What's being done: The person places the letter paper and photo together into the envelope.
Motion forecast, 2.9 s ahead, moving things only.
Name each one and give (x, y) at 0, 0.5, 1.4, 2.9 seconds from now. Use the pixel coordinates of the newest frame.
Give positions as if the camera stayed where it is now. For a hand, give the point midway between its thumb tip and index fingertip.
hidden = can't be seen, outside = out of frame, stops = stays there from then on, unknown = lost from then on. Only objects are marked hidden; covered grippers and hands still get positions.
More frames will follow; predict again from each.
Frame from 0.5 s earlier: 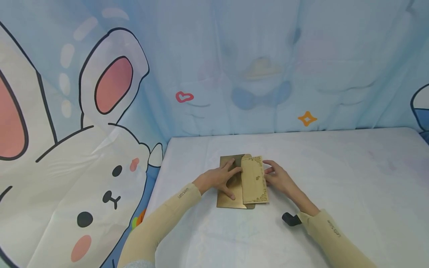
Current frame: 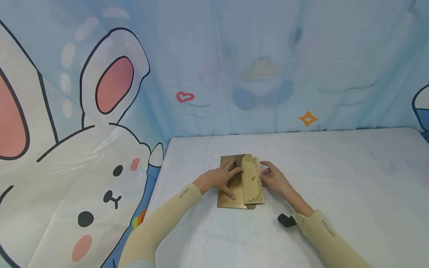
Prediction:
right hand: (270, 167) (266, 168) (261, 173) (254, 176)

